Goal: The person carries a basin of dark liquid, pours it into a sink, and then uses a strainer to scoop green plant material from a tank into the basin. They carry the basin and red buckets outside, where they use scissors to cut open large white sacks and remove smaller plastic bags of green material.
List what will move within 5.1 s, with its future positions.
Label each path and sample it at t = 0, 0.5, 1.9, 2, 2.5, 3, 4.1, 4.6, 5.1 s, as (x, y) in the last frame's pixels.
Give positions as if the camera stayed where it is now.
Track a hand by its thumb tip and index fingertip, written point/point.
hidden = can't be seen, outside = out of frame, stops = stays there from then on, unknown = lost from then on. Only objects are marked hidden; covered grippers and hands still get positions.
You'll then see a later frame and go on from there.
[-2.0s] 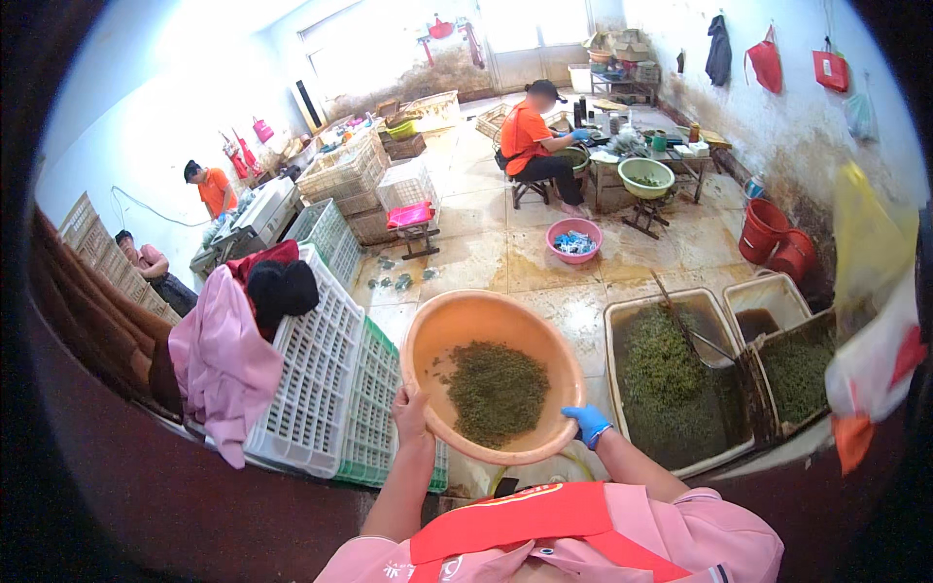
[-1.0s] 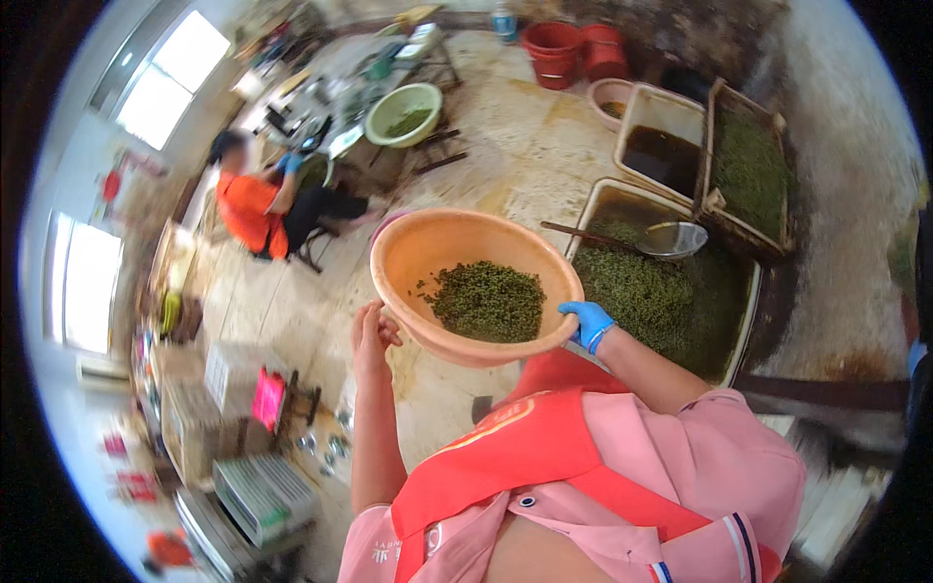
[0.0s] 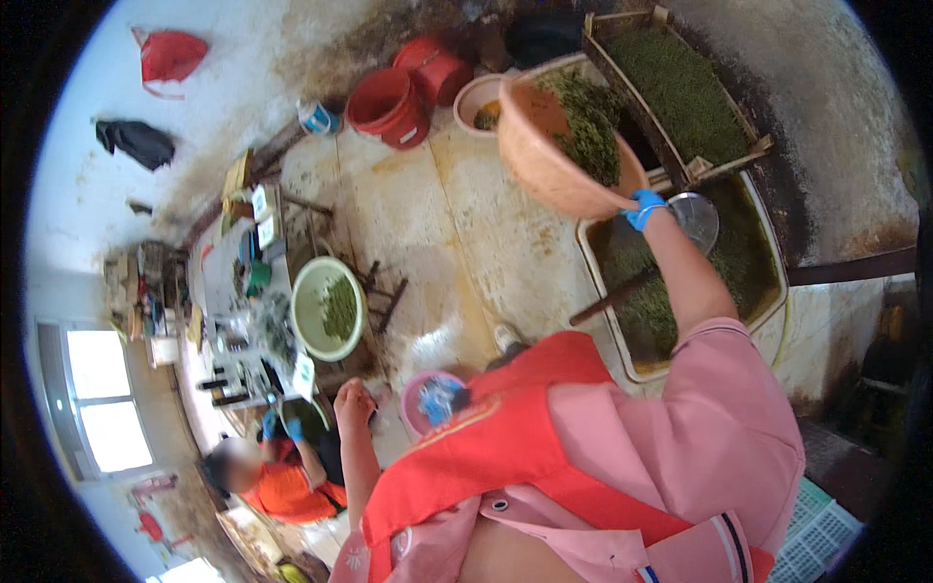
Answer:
orange plastic basin: (570, 147) (577, 151) (718, 107) (718, 107) (718, 107) hidden hidden hidden hidden
stained red bucket: (385, 103) (385, 103) (385, 103) (385, 103) (385, 103) (385, 103) (378, 110) (359, 101) (346, 96)
left hand: (354, 383)/(357, 382) (358, 308)/(362, 311) (367, 276)/(359, 273) (358, 278)/(353, 278) (342, 279)/(342, 280) (356, 187)/(357, 192) (362, 143)/(366, 146) (341, 111)/(344, 113) (351, 163)/(355, 164)
right hand: (633, 200)/(627, 201) (627, 185)/(621, 183) (526, 150)/(525, 144) (496, 136)/(496, 133) (437, 90)/(439, 96) (431, 64)/(434, 71) (424, 99)/(427, 101) (370, 105)/(370, 104) (339, 81)/(340, 84)

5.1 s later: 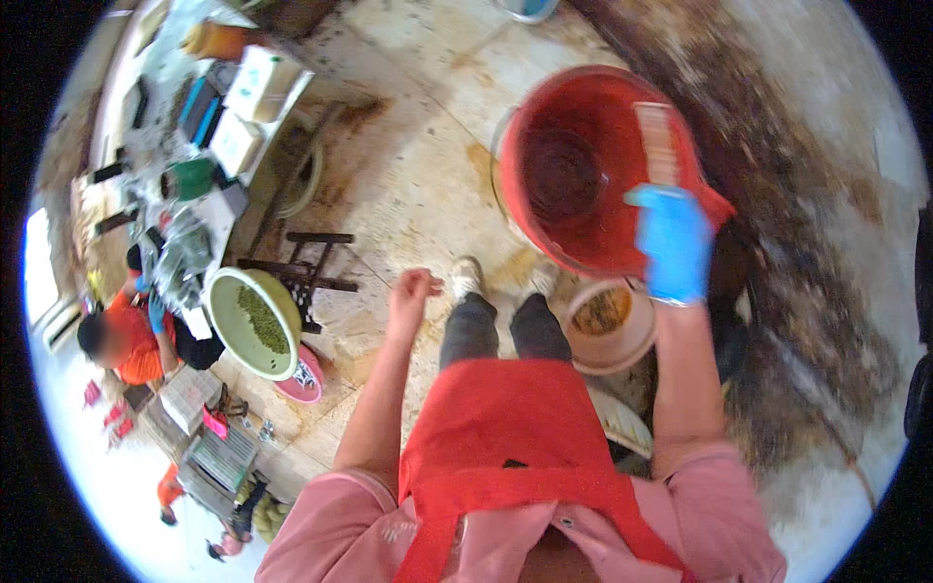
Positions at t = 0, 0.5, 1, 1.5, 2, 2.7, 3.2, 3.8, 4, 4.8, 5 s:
stained red bucket: (601, 169) (621, 156) (658, 198) (525, 239) (387, 210) (421, 179) (448, 149) (446, 108) stops
red plastic bucket: (512, 172) (512, 172) (512, 172) (512, 172) (512, 172) (605, 116) (625, 90) (624, 91) (622, 95) (630, 142) (634, 165)
red plastic bucket: (714, 208) (714, 208) (714, 208) (714, 208) (714, 208) (714, 208) (714, 208) (714, 208) (714, 208) (674, 234) (679, 256)
left hand: (425, 273)/(429, 271) (494, 252)/(492, 244) (489, 248)/(494, 243) (456, 436)/(412, 357) (355, 254)/(354, 237) (369, 208)/(369, 198) (416, 138)/(416, 128) (423, 152)/(396, 135) (553, 164)/(533, 146) (608, 137)/(609, 153) (654, 165)/(650, 181)
right hand: (640, 197)/(631, 199) (708, 168)/(693, 175) (853, 300)/(829, 292) (475, 467)/(484, 447) (598, 270)/(593, 264) (631, 182)/(613, 185) (622, 164)/(616, 165) (623, 147)/(614, 144) (647, 156)/(643, 154) (694, 243)/(690, 241) (733, 256)/(731, 260)

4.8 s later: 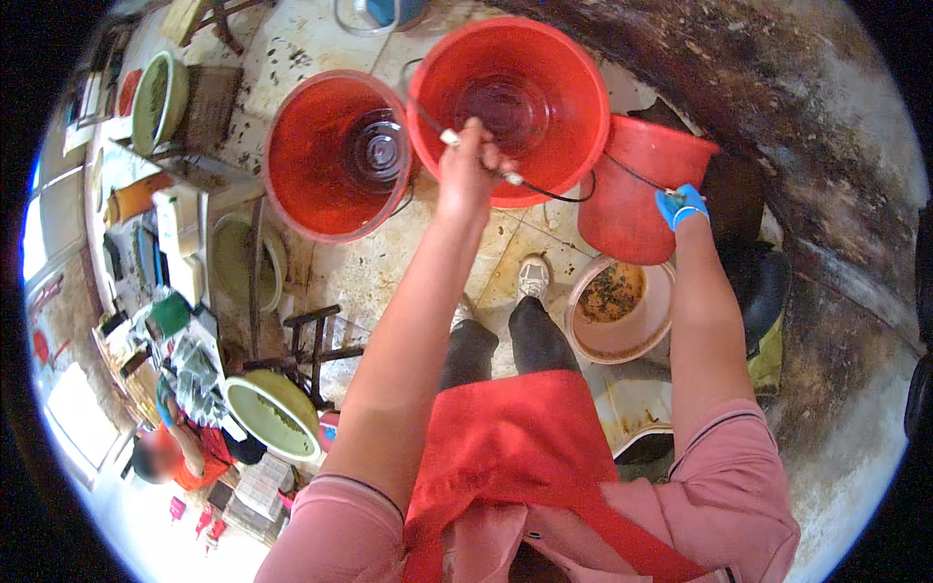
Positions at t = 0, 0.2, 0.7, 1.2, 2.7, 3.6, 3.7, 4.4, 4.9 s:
red plastic bucket: (507, 112) (505, 143) (369, 440) outside (366, 570) (363, 570) (367, 574) outside outside
red plastic bucket: (641, 189) (655, 211) (806, 312) outside (343, 520) (351, 520) (350, 521) (353, 576) outside
red-handled scissors: hidden hidden hidden hidden (169, 358) (166, 363) (162, 381) (271, 552) outside
left hand: (475, 120)/(487, 139) (534, 129)/(542, 152) (560, 450)/(511, 437) outside outside outside outside outside outside
right hand: (680, 186)/(676, 185) (730, 185)/(730, 190) (806, 413)/(814, 417) outside (173, 353)/(170, 344) (168, 356)/(165, 350) (166, 374)/(163, 369) (271, 543)/(267, 542) outside

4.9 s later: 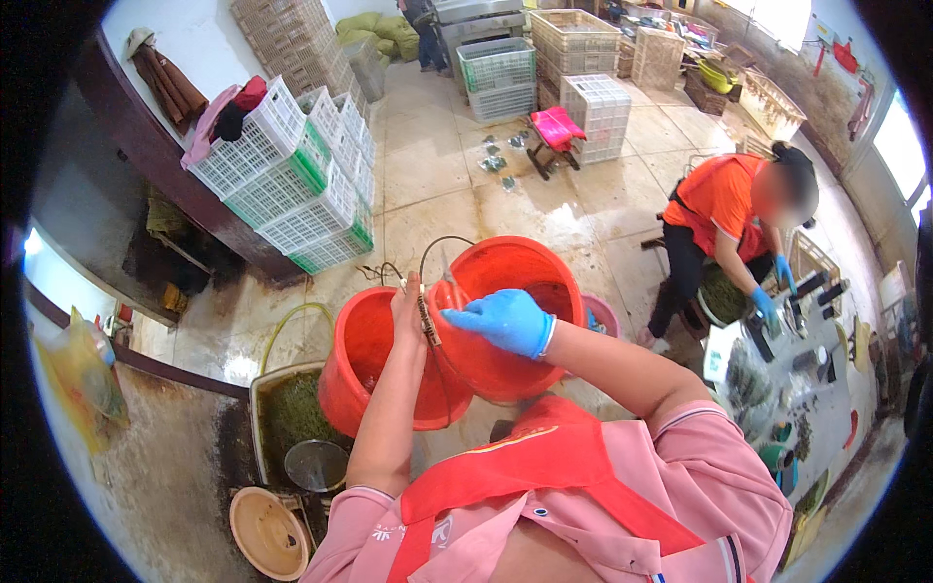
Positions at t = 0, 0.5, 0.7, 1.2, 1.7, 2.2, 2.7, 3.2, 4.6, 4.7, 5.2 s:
red plastic bucket: (388, 361) (405, 203) (414, 167) (424, 123) (428, 126) (430, 144) (433, 140) (416, 117) (599, 10) (604, 10) (671, 16)
red plastic bucket: (504, 319) (501, 180) (497, 151) (489, 120) (471, 122) (455, 137) (462, 138) (463, 119) (652, 29) (657, 29) (708, 40)
red-handled scissors: (453, 291) (432, 170) (439, 140) (509, 98) (566, 151) (547, 167) (548, 155) (569, 148) (726, 80) (728, 80) (783, 98)
folding stool with pink cushion: (555, 138) (555, 138) (555, 138) (555, 138) (555, 138) (555, 138) (556, 138) (561, 141) (713, 79) (716, 78) (770, 89)
left hand: (413, 274)/(422, 291) (431, 169)/(426, 172) (438, 140)/(432, 140) (426, 103)/(426, 114) (415, 107)/(414, 112) (403, 111)/(402, 118) (408, 109)/(406, 116) (406, 92)/(406, 99) outside outside (686, 7)/(684, 9)
right hand: (481, 323)/(450, 320) (456, 193)/(455, 185) (457, 151)/(463, 140) (507, 106)/(510, 102) (568, 151)/(564, 158) (553, 170)/(550, 174) (554, 159)/(555, 159) (572, 151)/(577, 154) (732, 84)/(734, 86) (736, 85)/(738, 87) (792, 107)/(794, 111)

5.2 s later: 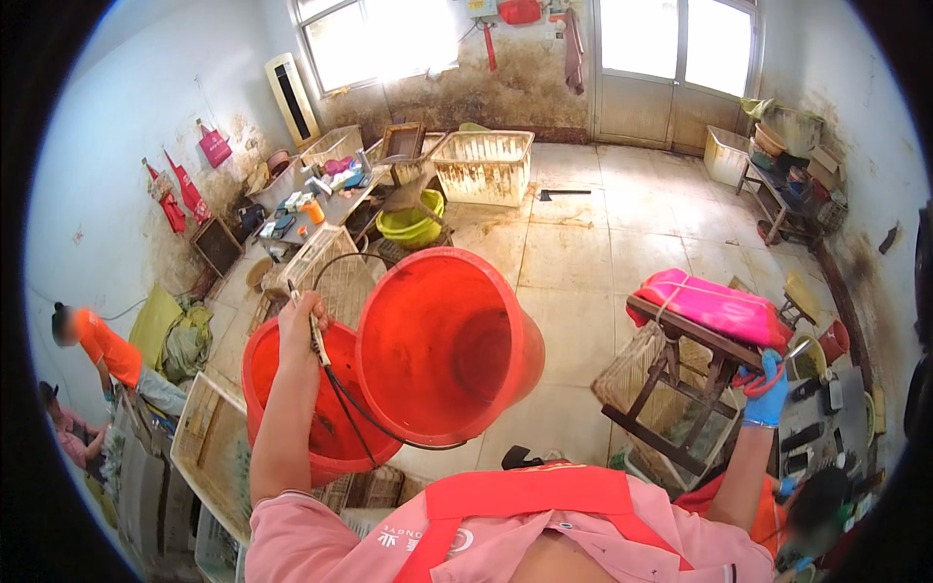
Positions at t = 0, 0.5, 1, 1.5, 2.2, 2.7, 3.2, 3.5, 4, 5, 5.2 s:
red plastic bucket: (316, 398) (418, 234) (491, 152) (557, 136) (608, 113) (640, 101) (656, 98) (661, 92) stops
red plastic bucket: (448, 347) (509, 202) (555, 155) (606, 145) (645, 127) (670, 116) (683, 112) (686, 106) stops
red-handled scissors: (767, 377) (741, 282) (736, 247) (735, 193) (746, 169) (749, 150) (750, 137) (748, 134) (749, 131) (744, 123) (744, 121)
folding stool with pink cushion: (700, 347) (684, 247) (687, 203) (705, 161) (723, 146) (730, 131) (730, 122) (728, 121) (731, 117) (724, 112) (725, 109)
left hand: (313, 293)/(313, 305) (426, 165)/(427, 169) (514, 123)/(512, 125) (564, 120)/(562, 120) (624, 108)/(619, 107) (646, 95)/(641, 93) (667, 97)/(663, 95) (673, 93)/(667, 90) (674, 92)/(671, 86) (674, 94)/(669, 91) (675, 97)/(671, 94)
right hand: (771, 355)/(770, 351) (741, 269)/(743, 269) (738, 235)/(741, 237) (735, 186)/(739, 188) (747, 165)/(750, 167) (749, 147)/(752, 149) (751, 135)/(752, 136) (748, 133)/(749, 134) (750, 129)/(750, 130) (743, 122)/(745, 123) (743, 120)/(745, 121)

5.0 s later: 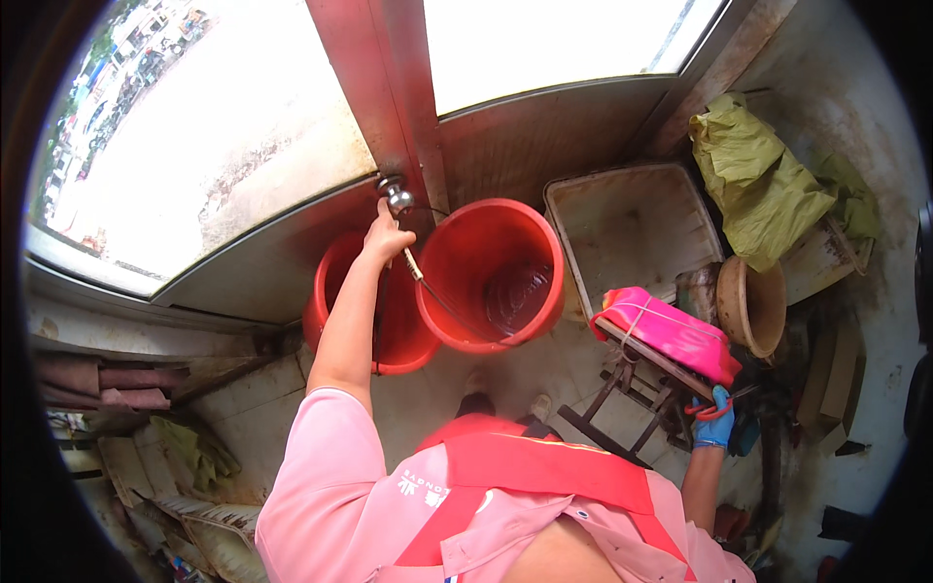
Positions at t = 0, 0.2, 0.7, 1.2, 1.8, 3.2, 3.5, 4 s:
red plastic bucket: (369, 306) (370, 337) (388, 443) (416, 560) hidden hidden hidden hidden
red plastic bucket: (491, 275) (497, 316) (507, 431) (489, 497) (477, 576) (460, 558) (382, 497) (274, 366)
red-handled scissors: (716, 408) (720, 397) (718, 372) (683, 363) (603, 345) (422, 225) (375, 183) (366, 107)
folding stool with pink cushion: (656, 359) (662, 349) (662, 355) (627, 367) (551, 368) (384, 277) (338, 231) (332, 132)
metal door with glass pane: (251, 197) (244, 219) (220, 292) (194, 350) (142, 436) stops
left hand: (407, 237)/(383, 200) (412, 280)/(391, 237) (414, 442)/(390, 416) (413, 549)/(399, 546) (446, 580)/(445, 577) (376, 502)/(377, 502) (308, 434)/(310, 436) (251, 332)/(252, 336)
right hand: (718, 392)/(721, 387) (721, 382)/(725, 379) (715, 357)/(720, 351) (676, 354)/(681, 346) (586, 341)/(592, 328) (398, 221)/(401, 213) (356, 183)/(362, 175) (355, 103)/(361, 97)

